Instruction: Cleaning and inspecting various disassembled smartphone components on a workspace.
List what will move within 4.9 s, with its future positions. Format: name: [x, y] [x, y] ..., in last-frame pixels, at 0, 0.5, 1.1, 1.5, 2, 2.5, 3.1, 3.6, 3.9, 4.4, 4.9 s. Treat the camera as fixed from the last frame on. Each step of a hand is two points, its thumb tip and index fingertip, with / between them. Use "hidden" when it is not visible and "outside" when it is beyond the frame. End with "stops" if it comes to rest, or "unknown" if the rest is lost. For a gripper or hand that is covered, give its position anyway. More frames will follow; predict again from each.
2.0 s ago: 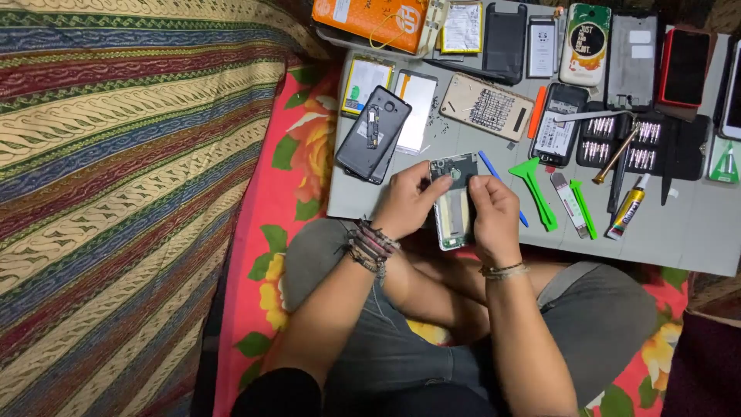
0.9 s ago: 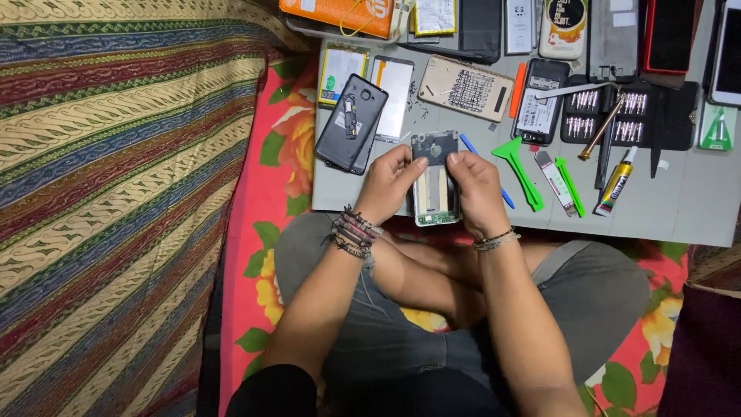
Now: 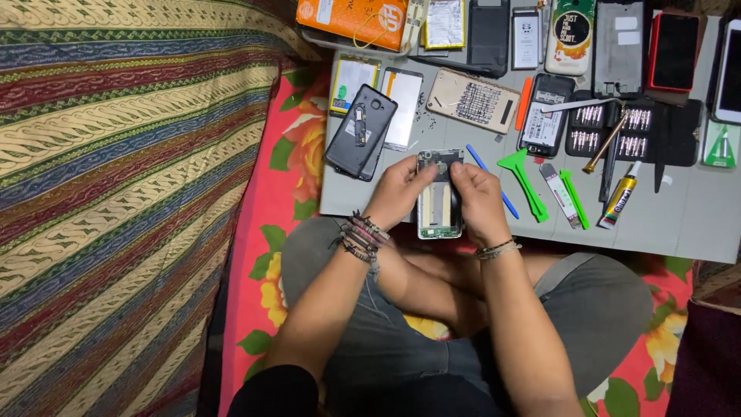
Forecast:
opened smartphone chassis: [440, 193] [442, 193] [435, 190] [293, 159] [313, 159] [323, 163] [314, 162] [403, 185] [409, 187] [416, 180] [417, 168]
small black speaker module: [360, 125] [360, 125] [360, 125] [360, 125] [358, 123] [359, 123] [397, 121] [441, 156] [457, 161] [461, 180] [440, 218]
left hand: [433, 167]/[436, 176] [436, 176]/[440, 168] [430, 173]/[432, 164] [270, 153]/[264, 135] [293, 154]/[289, 132] [300, 153]/[294, 128] [291, 154]/[282, 129] [397, 172]/[400, 148] [401, 172]/[408, 152] [402, 167]/[407, 144] [396, 165]/[399, 142]
right hand: [456, 164]/[447, 183] [450, 168]/[445, 185] [474, 162]/[455, 177] [434, 169]/[433, 170] [351, 143]/[367, 126] [362, 140]/[371, 133] [399, 145]/[407, 129] [443, 168]/[448, 163] [458, 171]/[462, 168] [460, 188]/[465, 183] [454, 215]/[457, 207]

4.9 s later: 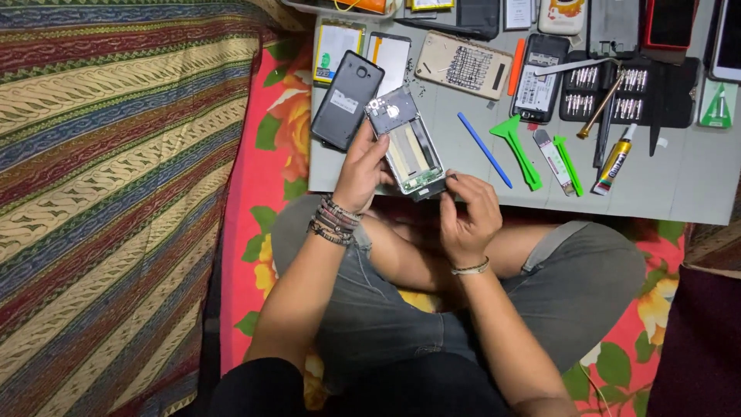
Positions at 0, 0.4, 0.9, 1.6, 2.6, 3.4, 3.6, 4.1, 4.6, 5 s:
opened smartphone chassis: [405, 140] [407, 142] [408, 144] [419, 135] [423, 134] [434, 94] stops
small black speaker module: [430, 190] [421, 182] [422, 186] [423, 178] [428, 176] [432, 140] stops
left hand: [383, 138]/[386, 113] [386, 140]/[389, 116] [389, 140]/[392, 117] [411, 158]/[416, 132] [419, 177]/[421, 139] [436, 140]/[431, 148] [428, 140]/[426, 146] [433, 140]/[429, 150] [428, 136]/[427, 151] [426, 137]/[427, 153]
right hand: [444, 187]/[447, 178] [433, 182]/[443, 171] [432, 185]/[439, 174] [435, 181]/[441, 171] [449, 175]/[455, 165] [454, 131]/[450, 143] [449, 135]/[439, 149] [448, 136]/[435, 157] stops

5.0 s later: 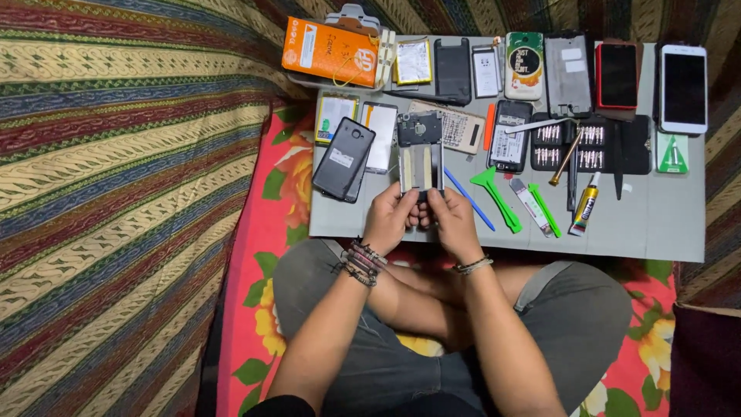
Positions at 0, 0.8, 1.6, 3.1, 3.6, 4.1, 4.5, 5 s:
opened smartphone chassis: [420, 155] [420, 156] [419, 157] [421, 160] [444, 172] [419, 188] [426, 200] [418, 196]
small black speaker module: [421, 196] [422, 196] [421, 196] [422, 201] [442, 210] [424, 223] [427, 234] [418, 229]
black phone back cover with white label: [344, 156] [344, 156] [344, 156] [344, 156] [346, 158] [345, 162] [342, 157] [291, 151]
left hand: [415, 191]/[417, 204] [415, 191]/[414, 207] [410, 192]/[413, 208] [420, 197]/[419, 208] [363, 178]/[345, 165] [362, 190]/[329, 152] [354, 183]/[322, 149] [310, 170]/[270, 159]
right hand: [432, 190]/[423, 205] [421, 194]/[420, 205] [429, 192]/[425, 201] [438, 192]/[424, 200] [460, 199]/[442, 212] [440, 212]/[429, 222] [440, 229]/[432, 244] [427, 235]/[425, 246]

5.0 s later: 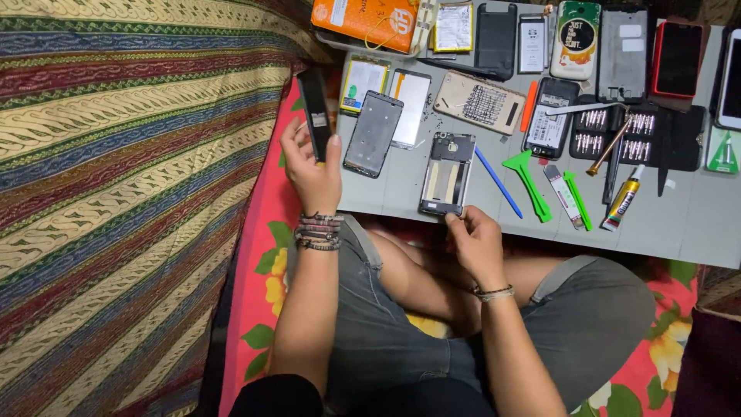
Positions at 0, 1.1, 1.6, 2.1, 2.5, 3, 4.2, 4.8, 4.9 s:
black phone back cover with white label: [316, 114] [404, 136] [438, 152] [458, 167] [457, 165] [425, 140] [395, 121] [440, 111] [448, 105]
left hand: [337, 136]/[296, 120] [419, 167]/[381, 125] [445, 186]/[420, 140] [463, 200]/[446, 155] [461, 219]/[419, 157] [251, 183]/[238, 158] [345, 157]/[341, 156] [329, 153]/[323, 145] [316, 153]/[311, 143]
right hand: [451, 217]/[448, 228] [460, 172]/[451, 177] [518, 191]/[491, 191] [462, 194]/[461, 189] [468, 187]/[465, 189] [433, 162]/[434, 170] [402, 142]/[405, 150] [447, 135]/[446, 141] [452, 129]/[452, 135]

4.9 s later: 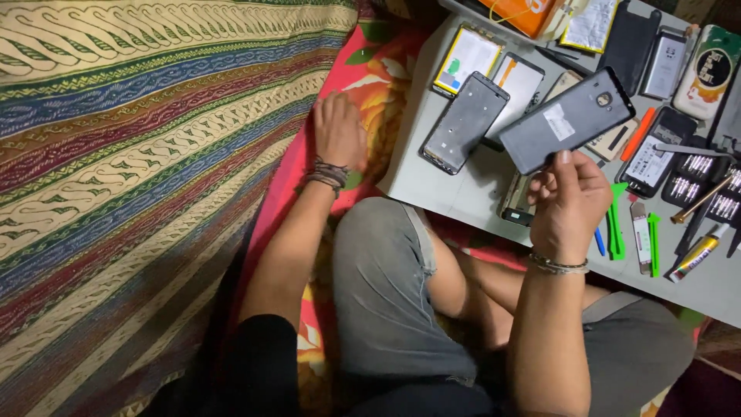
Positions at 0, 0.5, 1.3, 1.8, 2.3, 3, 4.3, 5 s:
black phone back cover with white label: [566, 122] [540, 124] [466, 169] [514, 181] [413, 175] [403, 169] [446, 190] [447, 164]
dark gray phone screen panel: [464, 123] [464, 123] [435, 152] [440, 161] [420, 139] [399, 144] [420, 151] [420, 151]
left hand: [358, 123]/[354, 110] [408, 119]/[409, 119] [403, 166]/[404, 168] [399, 172]/[402, 171] [369, 155]/[374, 154] [355, 154]/[359, 155] [436, 226]/[432, 225] [430, 176]/[432, 158]
right hand: [567, 153]/[560, 158] [546, 152]/[539, 157] [478, 194]/[468, 199] [520, 208]/[517, 212] [433, 199]/[424, 200] [421, 189]/[411, 193] [454, 219]/[445, 216] [469, 185]/[460, 182]

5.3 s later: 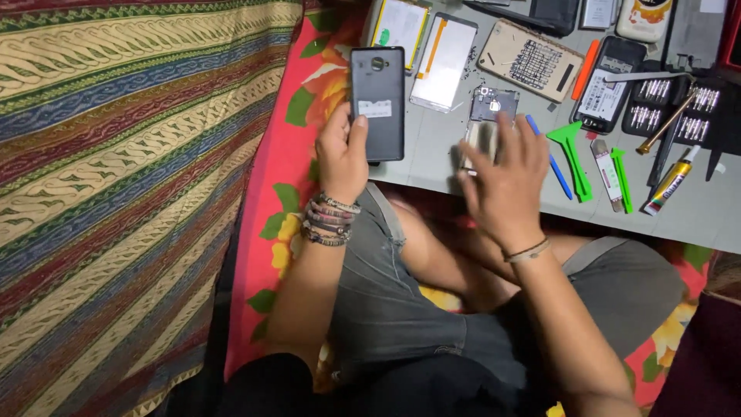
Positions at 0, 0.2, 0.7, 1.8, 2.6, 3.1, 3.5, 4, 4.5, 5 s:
black phone back cover with white label: [377, 104] [371, 103] [370, 105] [355, 98] [361, 103] [380, 105] [410, 89] [411, 89] [412, 88] [416, 80]
left hand: [358, 117]/[367, 106] [354, 119]/[363, 108] [351, 119]/[362, 109] [340, 114]/[348, 105] [341, 113]/[354, 113] [359, 116]/[374, 112] [292, 154]/[287, 138] [336, 143]/[342, 127] [343, 122]/[342, 124] [343, 80]/[334, 80]
right hand: [462, 168]/[462, 145] [452, 172]/[452, 152] [453, 143]/[458, 121] [421, 117]/[410, 110] [384, 127]/[386, 126] [416, 133]/[408, 119] [432, 120]/[426, 111] [431, 114]/[427, 106] stops

